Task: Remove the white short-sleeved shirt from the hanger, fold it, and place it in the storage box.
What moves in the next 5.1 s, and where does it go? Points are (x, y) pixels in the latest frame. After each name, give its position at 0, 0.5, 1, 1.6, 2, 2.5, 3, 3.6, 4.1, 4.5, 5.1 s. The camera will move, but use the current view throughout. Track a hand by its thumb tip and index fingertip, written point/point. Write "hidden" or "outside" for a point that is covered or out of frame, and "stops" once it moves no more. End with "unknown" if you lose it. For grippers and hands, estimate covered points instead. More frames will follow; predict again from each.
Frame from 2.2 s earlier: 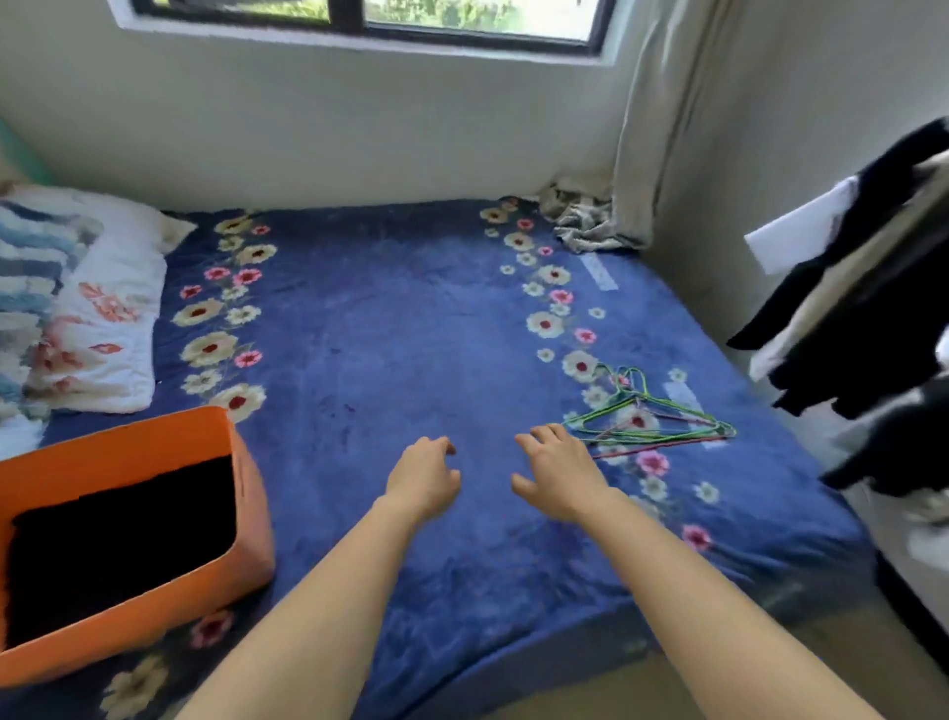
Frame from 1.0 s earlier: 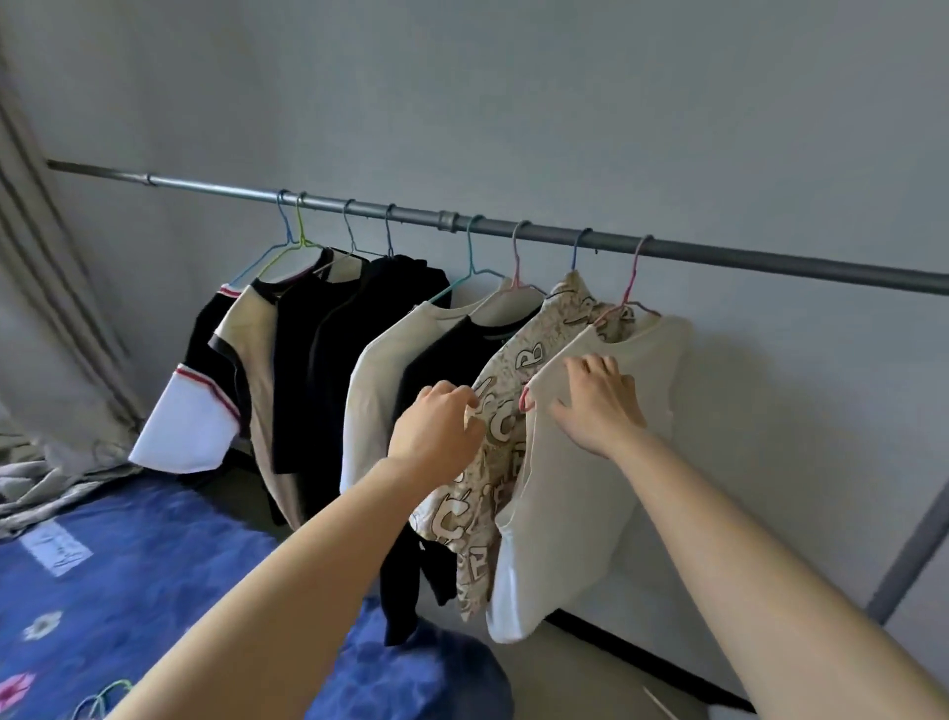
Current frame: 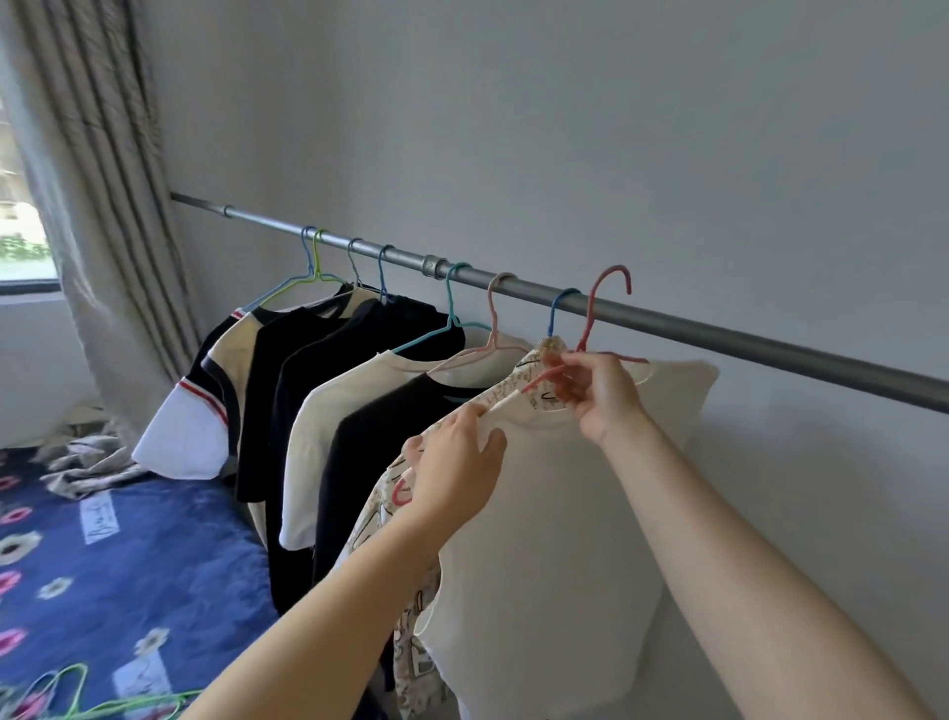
white sleeveless shirt: (549, 542) (334, 635) outside hidden hidden outside outside outside outside hidden hidden
pink hanger: (578, 359) (261, 430) outside outside outside outside outside outside outside stops
left hand: (492, 422)/(482, 406) (184, 491)/(179, 519) outside unknown
right hand: (560, 361)/(551, 354) (225, 439)/(208, 437) outside unknown

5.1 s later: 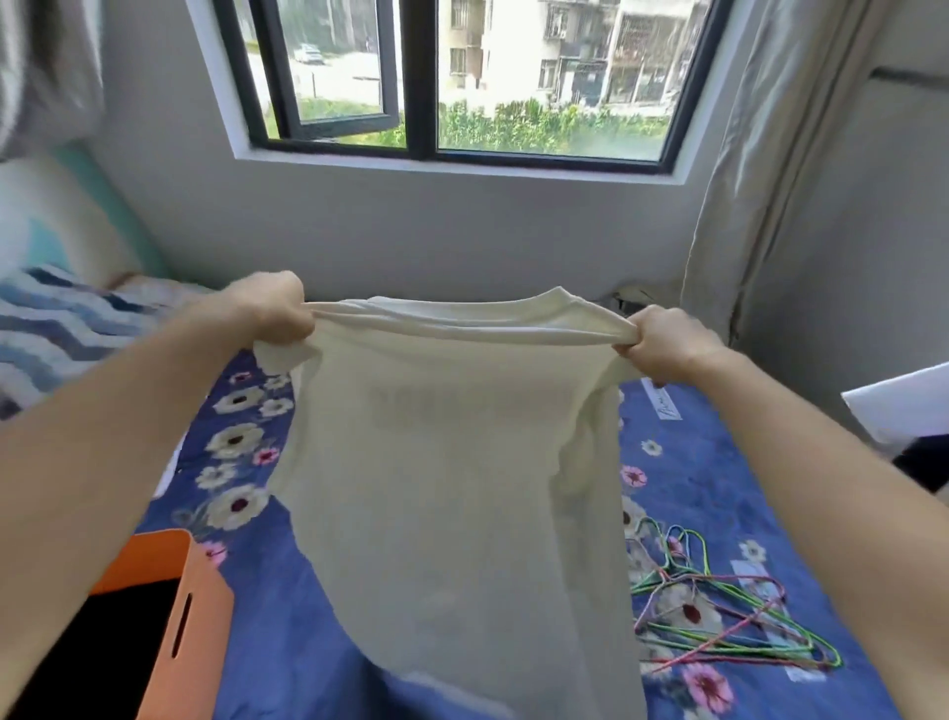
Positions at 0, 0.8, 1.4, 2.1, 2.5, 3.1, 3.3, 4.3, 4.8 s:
white sleeveless shirt: (452, 497) (449, 385) (432, 579) (435, 601) (432, 604) (432, 603) (432, 603) (440, 625) (445, 577)
left hand: (285, 325)/(283, 337) (321, 394)/(327, 370) outside/(306, 714) outside (317, 640)/(320, 649) (316, 689)/(307, 708) outside (407, 612)/(394, 584) (383, 478)/(377, 463)
right hand: (625, 345)/(629, 360) (609, 386)/(580, 363) outside/(547, 707) outside (543, 636)/(551, 662) (541, 659)/(555, 695) outside (498, 603)/(506, 576) (505, 475)/(499, 462)

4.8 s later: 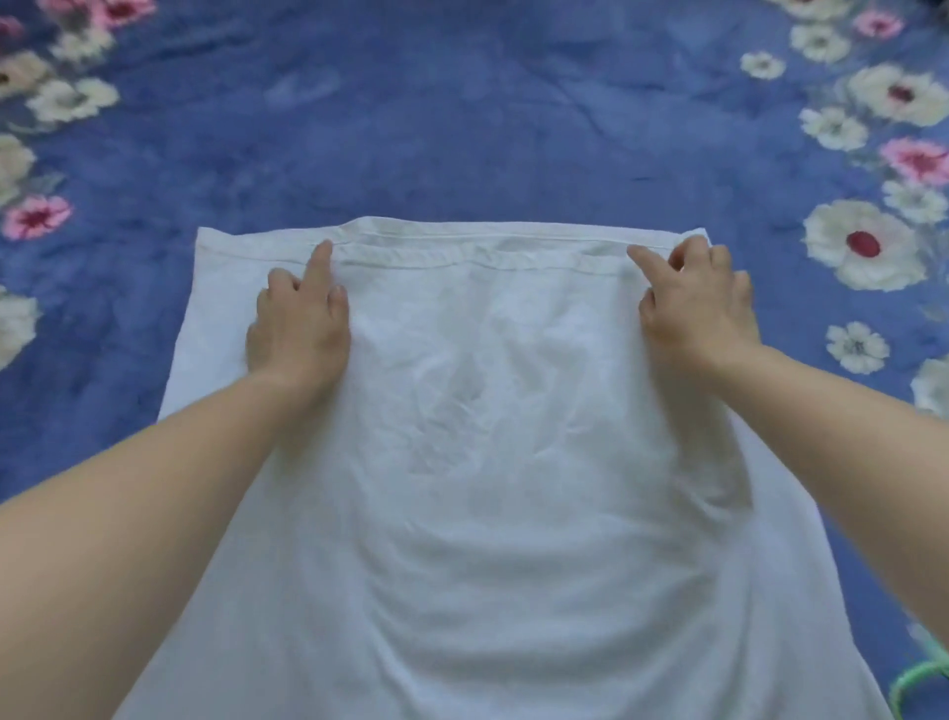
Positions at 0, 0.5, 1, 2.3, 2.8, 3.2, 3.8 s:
white sleeveless shirt: (497, 520) (474, 486) (465, 473) (462, 530) (467, 667) (468, 706) outside
left hand: (336, 279)/(320, 239) (260, 249)/(244, 251) (204, 238)/(148, 239) (428, 494)/(395, 419) outside outside outside
right hand: (661, 283)/(642, 248) (720, 265)/(719, 265) (711, 241)/(750, 227) (503, 495)/(524, 430) outside outside outside

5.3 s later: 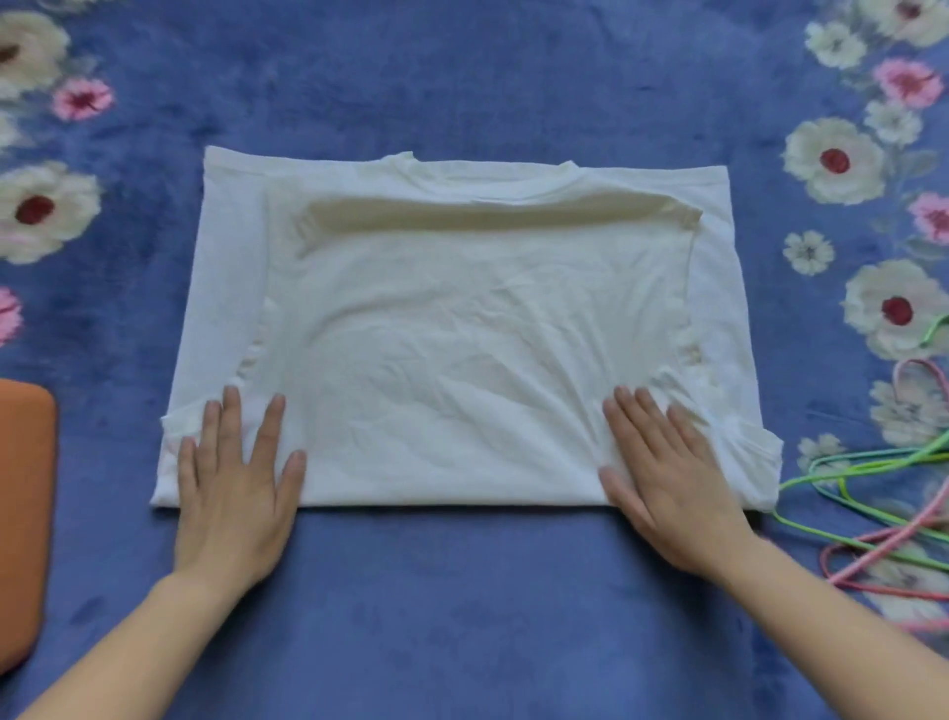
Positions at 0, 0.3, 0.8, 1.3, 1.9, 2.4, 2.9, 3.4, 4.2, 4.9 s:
white sleeveless shirt: (467, 334) (467, 333) (447, 574) (440, 582) (438, 569) (439, 563) (404, 644) (168, 698) (268, 576) (274, 581)
left hand: (297, 454)/(274, 398) (234, 488)/(268, 428) outside (410, 462)/(398, 394) (384, 483)/(344, 430) outside/(698, 632) outside outside (200, 673)/(186, 591) (132, 685)/(68, 641)
right hand: (604, 468)/(610, 408) (675, 497)/(642, 446) outside (497, 464)/(492, 393) (659, 419)/(680, 358) (696, 432)/(732, 387) (636, 429)/(649, 412) (91, 442)/(104, 439) (302, 538)/(302, 462) (403, 619)/(421, 600)

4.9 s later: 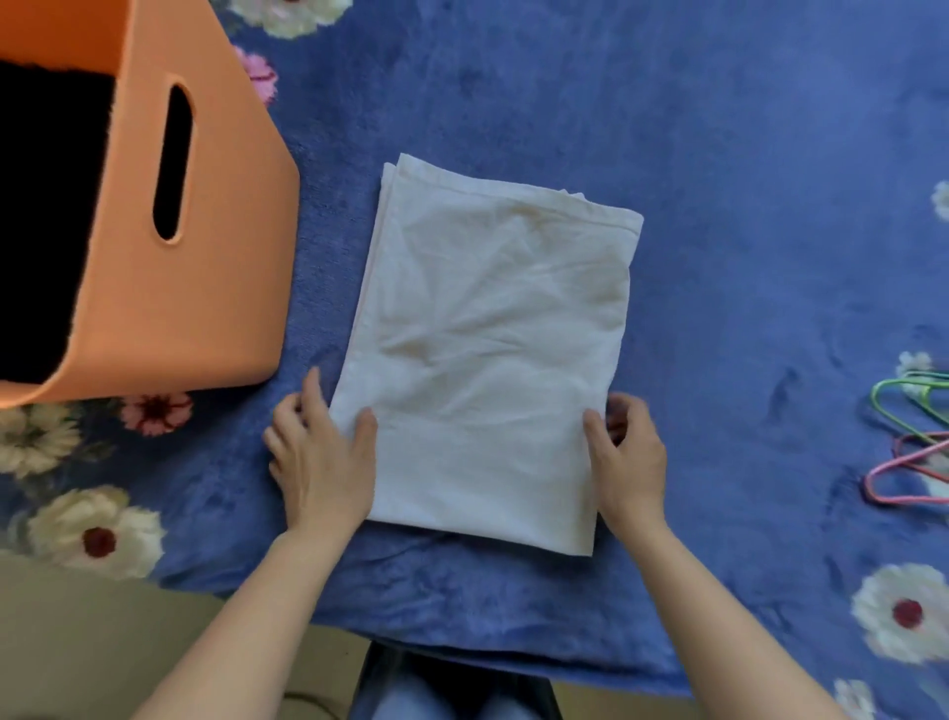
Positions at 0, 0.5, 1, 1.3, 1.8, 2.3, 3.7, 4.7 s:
white sleeveless shirt: (486, 359) (508, 399) (541, 387) (527, 365) (508, 349) (510, 345) hidden outside
left hand: (364, 413)/(311, 372) (380, 518)/(396, 443) (393, 469)/(421, 451) (408, 347)/(407, 351) (389, 287)/(383, 308) (488, 333)/(472, 276) unknown
right hand: (590, 406)/(597, 400) (635, 510)/(620, 456) (728, 469)/(688, 456) (658, 371)/(659, 385) (629, 310)/(632, 341) (538, 315)/(551, 258) unknown

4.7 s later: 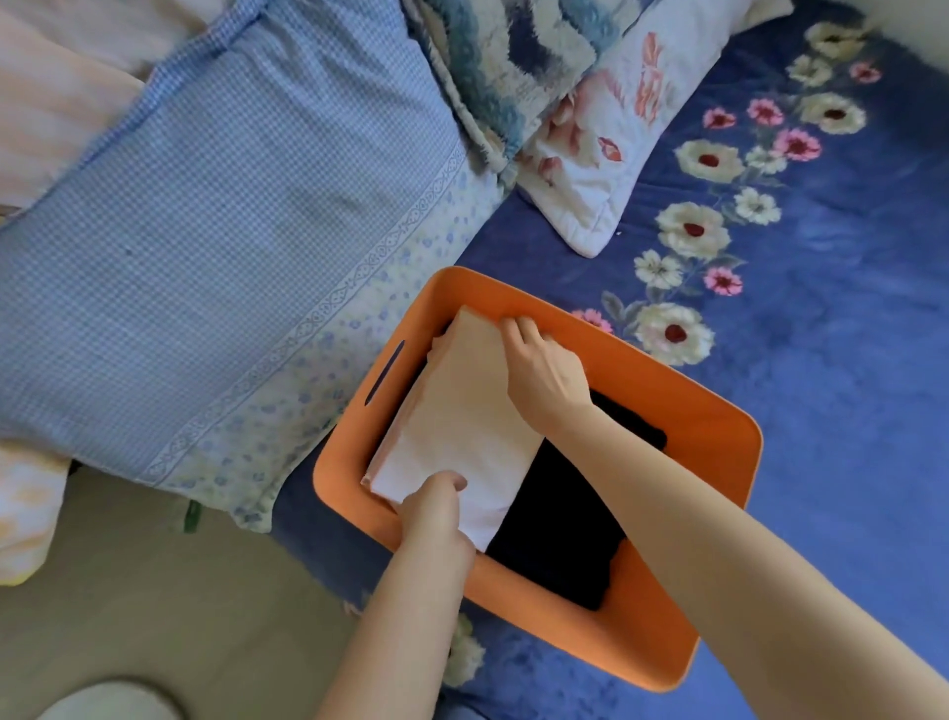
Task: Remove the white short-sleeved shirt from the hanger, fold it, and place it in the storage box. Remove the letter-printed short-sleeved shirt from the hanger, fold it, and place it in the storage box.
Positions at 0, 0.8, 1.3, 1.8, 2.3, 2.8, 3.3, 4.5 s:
white sleeveless shirt: (457, 423) (465, 432) (486, 408) stops
left hand: (465, 488)/(449, 486) (454, 519)/(420, 430) (606, 576)/(585, 494) outside unknown
right hand: (531, 364)/(511, 328) (479, 400)/(465, 350) (704, 587)/(704, 503) outside unknown

